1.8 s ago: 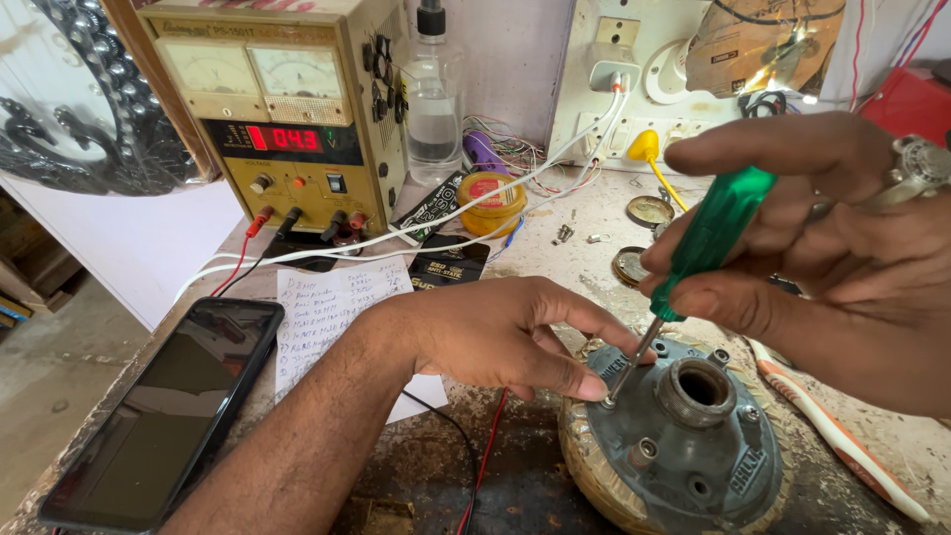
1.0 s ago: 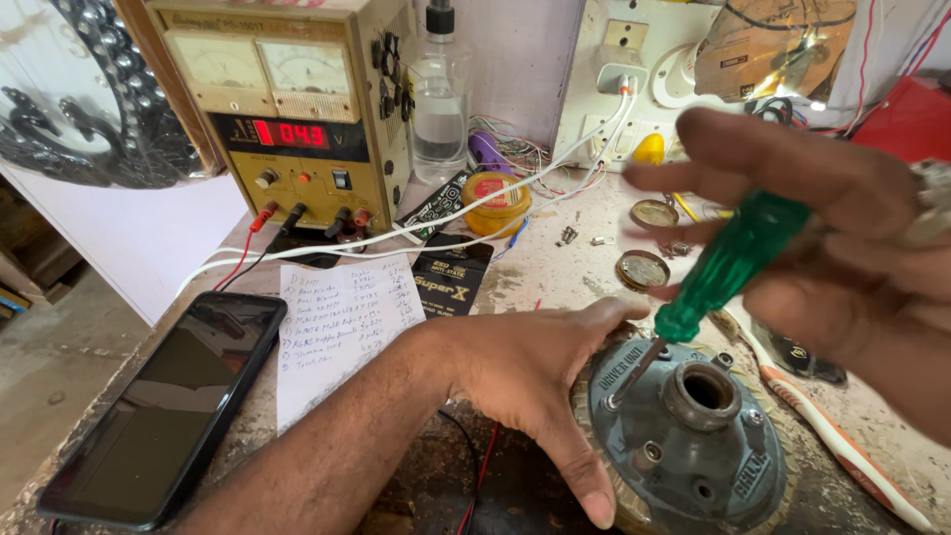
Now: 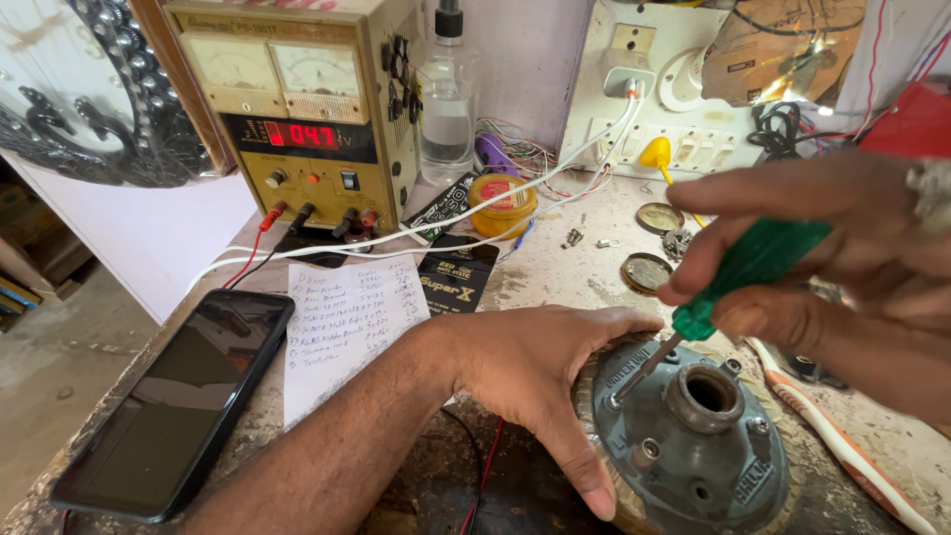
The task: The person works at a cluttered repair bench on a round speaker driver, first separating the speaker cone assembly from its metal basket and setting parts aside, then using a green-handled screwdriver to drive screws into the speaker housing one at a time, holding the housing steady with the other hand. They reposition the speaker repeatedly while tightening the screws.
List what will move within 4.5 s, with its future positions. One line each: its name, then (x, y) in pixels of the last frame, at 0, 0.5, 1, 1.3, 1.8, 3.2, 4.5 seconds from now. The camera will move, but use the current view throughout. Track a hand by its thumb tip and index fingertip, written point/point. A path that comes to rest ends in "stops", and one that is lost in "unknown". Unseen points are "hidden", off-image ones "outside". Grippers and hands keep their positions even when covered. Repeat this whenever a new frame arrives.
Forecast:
green-handled screwdriver: (728, 285) (712, 287) (683, 290) (707, 251) (717, 257) (727, 245) (737, 256)
small metal screw: (614, 401) (616, 397) (591, 390) (578, 418) (569, 428) (573, 414) (564, 418)
left hand: (588, 508)/(664, 337) (591, 528)/(651, 361) (594, 524)/(635, 337) (586, 504)/(666, 339) (593, 501)/(677, 334) (592, 495)/(686, 341) (598, 485)/(673, 322)
right hand: (732, 306)/(698, 178) (787, 236)/(674, 207) (753, 174)/(678, 184) (747, 234)/(675, 203) (717, 249)/(651, 150) (709, 305)/(773, 131) (701, 308)/(821, 139)

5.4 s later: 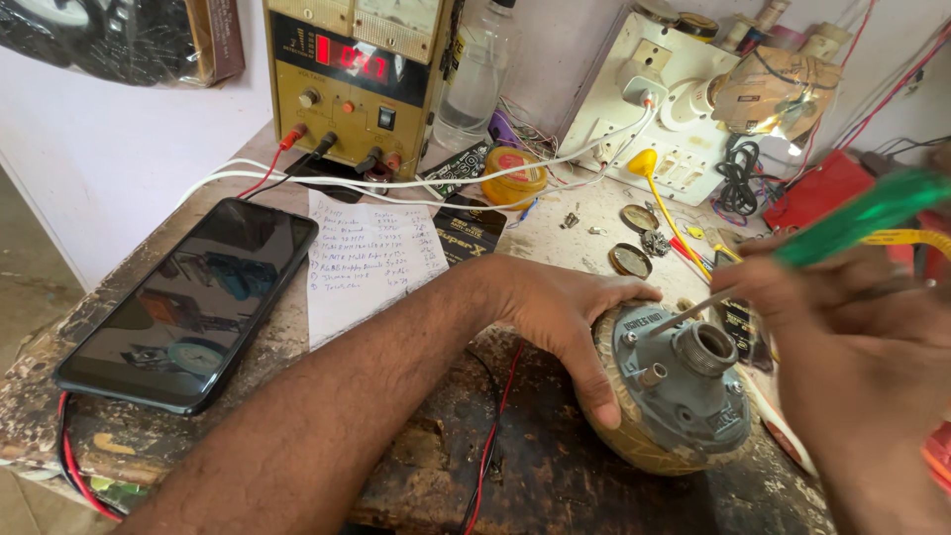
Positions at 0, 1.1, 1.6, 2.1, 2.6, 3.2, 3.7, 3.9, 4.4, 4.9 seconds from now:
green-handled screwdriver: (810, 245) (774, 333) (774, 335) (772, 343) (768, 337) (765, 358) (770, 352) (770, 368) (798, 310) (828, 301)
round grey speaker driver: (676, 386) (676, 382) (675, 382) (671, 383) (670, 385) (668, 388) (672, 386) (671, 387) (704, 366) (726, 362)
left hand: (599, 418)/(654, 299) (584, 422)/(651, 310) (582, 423)/(647, 307) (581, 421)/(651, 309) (581, 422)/(645, 295) (577, 422)/(645, 295) (579, 422)/(648, 301) (588, 421)/(649, 304) (671, 413)/(675, 271) (696, 426)/(652, 242)
right hand: (774, 275)/(789, 260) (720, 374)/(694, 328) (707, 370)/(700, 327) (704, 376)/(699, 332) (718, 375)/(693, 342) (705, 390)/(721, 331) (714, 376)/(713, 368) (699, 387)/(701, 342) (739, 303)/(734, 313) (764, 290)/(760, 299)

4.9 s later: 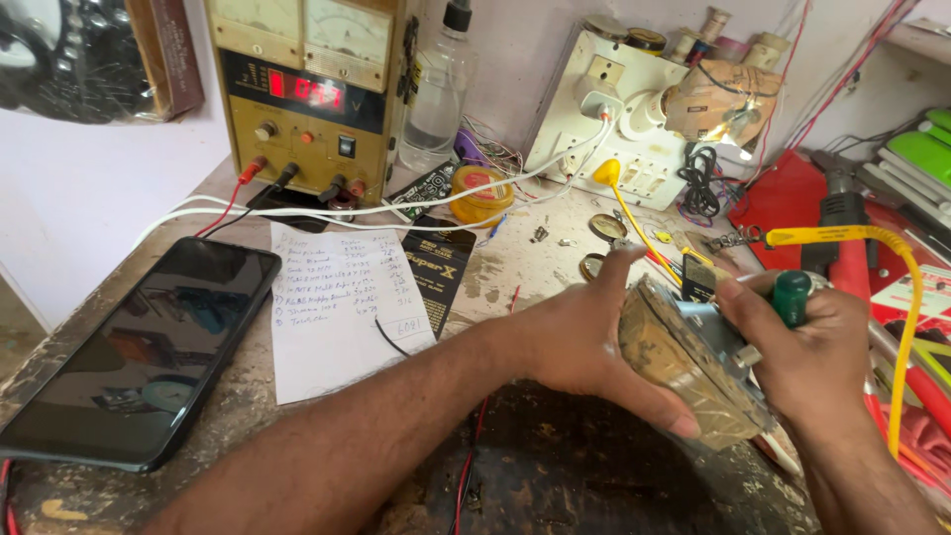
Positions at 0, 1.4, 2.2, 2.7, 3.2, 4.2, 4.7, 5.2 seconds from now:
green-handled screwdriver: (791, 297) (867, 306) (883, 305) (877, 312) (871, 319) (734, 259) (544, 217) (693, 277)
round grey speaker driver: (698, 364) (734, 358) (742, 344) (773, 338) (735, 371) (639, 387) stops
left hand: (671, 433)/(620, 250) (734, 448)/(645, 252) (749, 473)/(653, 256) (743, 441)/(682, 240) (654, 400)/(673, 275) (608, 320)/(590, 316) (608, 320)/(586, 323) (600, 320)/(619, 309)
right hand: (730, 290)/(727, 299) (798, 289)/(777, 302) (827, 300)/(795, 323) (801, 280)/(746, 268) (806, 305)/(790, 317) (661, 284)/(669, 275) (534, 244)/(561, 239) (641, 312)/(630, 301)

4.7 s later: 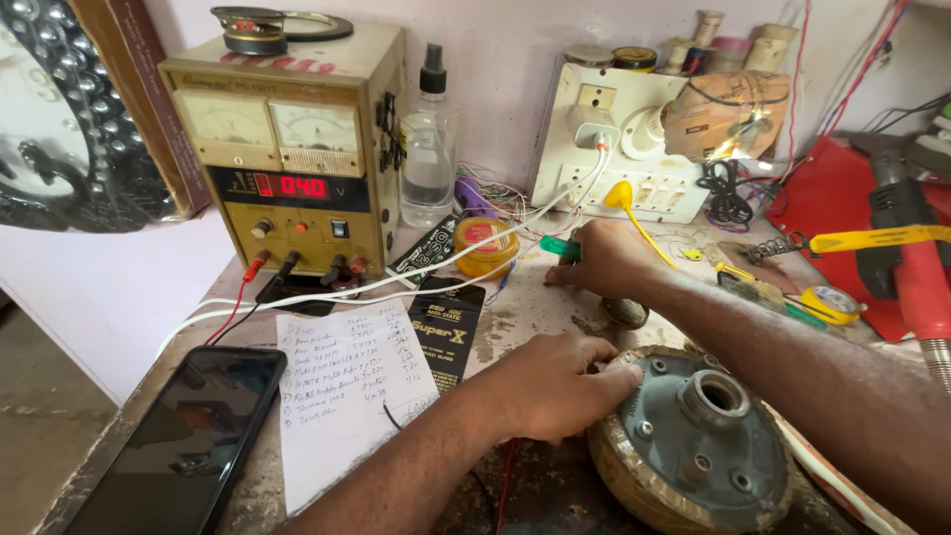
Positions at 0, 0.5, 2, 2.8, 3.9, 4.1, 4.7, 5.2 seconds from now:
green-handled screwdriver: (562, 248) (732, 305) (742, 337) (786, 225) (742, 251) (739, 245) (739, 256) (745, 260)
left hand: (636, 371)/(617, 369) (629, 369)/(653, 348) (631, 364)/(649, 336) (640, 377)/(658, 358) (639, 375)/(660, 351) (641, 376)/(662, 350) (646, 380)/(659, 346) (649, 381)/(666, 351)
right hand: (555, 279)/(584, 268) (677, 350)/(663, 338) (692, 371)/(673, 364) (780, 219)/(827, 123) (759, 243)/(734, 172) (757, 244)/(723, 164) (757, 255)/(735, 232) (749, 265)/(712, 194)

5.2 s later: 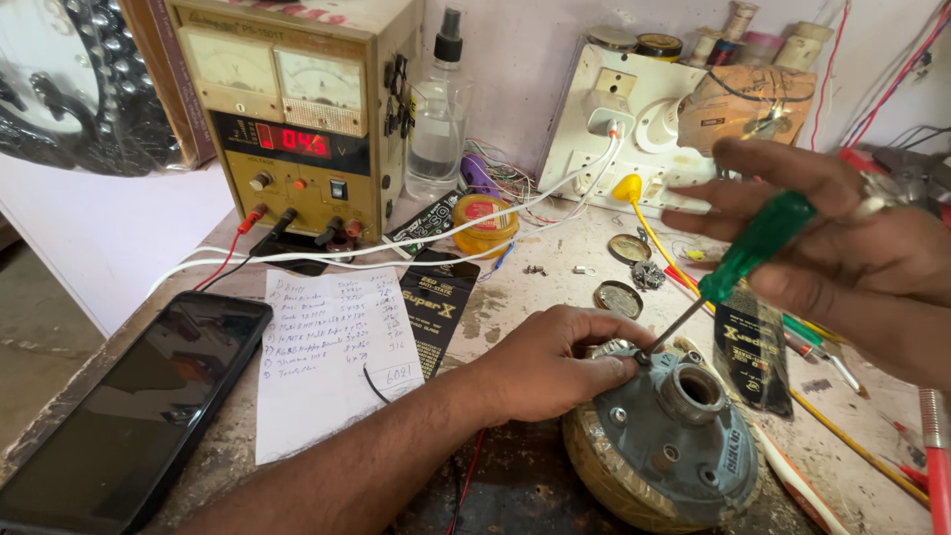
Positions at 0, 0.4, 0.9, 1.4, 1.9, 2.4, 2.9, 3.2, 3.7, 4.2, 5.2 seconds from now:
green-handled screwdriver: (740, 260) (736, 251) (737, 258) (714, 253) (738, 262) (731, 265) (725, 262) (724, 262) (844, 226) (726, 320) (736, 445)
small metal screw: hidden hidden hidden hidden hidden hidden hidden (535, 275) (631, 279) (666, 306) (691, 416)
left hand: (630, 374)/(652, 347) (632, 373)/(652, 347) (630, 374)/(654, 352) (629, 377)/(655, 349) (630, 378)/(657, 353) (625, 377)/(649, 353) (522, 271)/(552, 249) (525, 274)/(524, 274) (617, 262)/(628, 255) (645, 305)/(654, 296) (676, 387)/(661, 353)
right hand: (744, 265)/(715, 190) (741, 245)/(719, 181) (750, 261)/(713, 213) (726, 271)/(720, 178) (720, 305)/(770, 191) (705, 306)/(772, 189) (719, 305)/(704, 270) (707, 306)/(767, 188) (790, 278)/(797, 201) (680, 334)/(685, 305) (729, 474)/(706, 465)

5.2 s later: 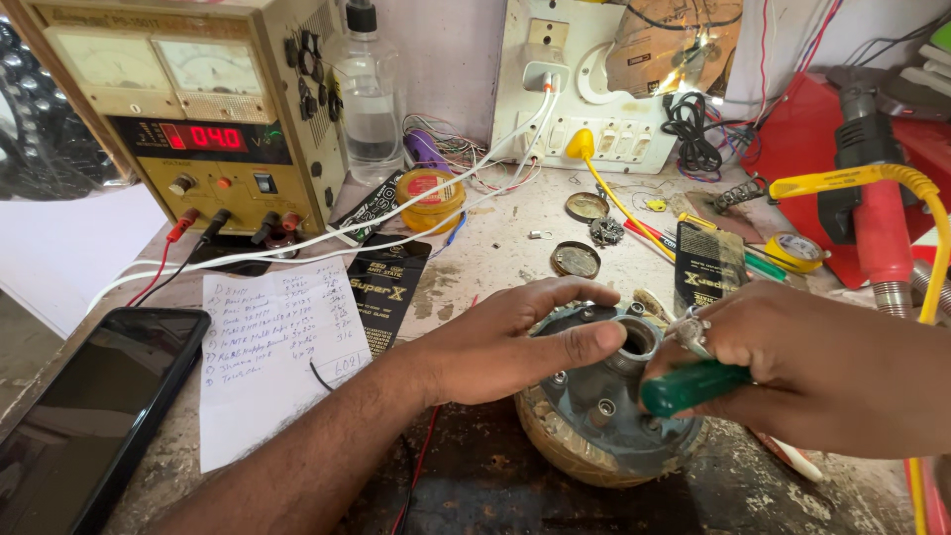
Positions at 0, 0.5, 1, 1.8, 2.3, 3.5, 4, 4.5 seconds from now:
green-handled screwdriver: (692, 386) (766, 282) (745, 269) (733, 281) (787, 324) (769, 317) (788, 307) (784, 309)
round grey speaker driver: (611, 394) (618, 393) (617, 398) (617, 398) (616, 398) (622, 399) (623, 398) (619, 426)
small metal screw: (636, 363) (654, 420) (654, 422) (651, 423) (649, 423) (656, 422) (655, 422) hidden
left hand: (613, 335)/(614, 304) (593, 484)/(621, 303) (598, 471)/(618, 308) (596, 464)/(619, 308) (595, 464)/(615, 306) (596, 496)/(617, 297) (604, 501)/(622, 302) (695, 429)/(708, 336)
right hand: (686, 416)/(666, 410) (750, 324)/(688, 265) (742, 312)/(760, 139) (729, 323)/(738, 163) (804, 337)/(774, 188) (770, 324)/(729, 207) (829, 297)/(764, 242) (823, 317)/(780, 152)

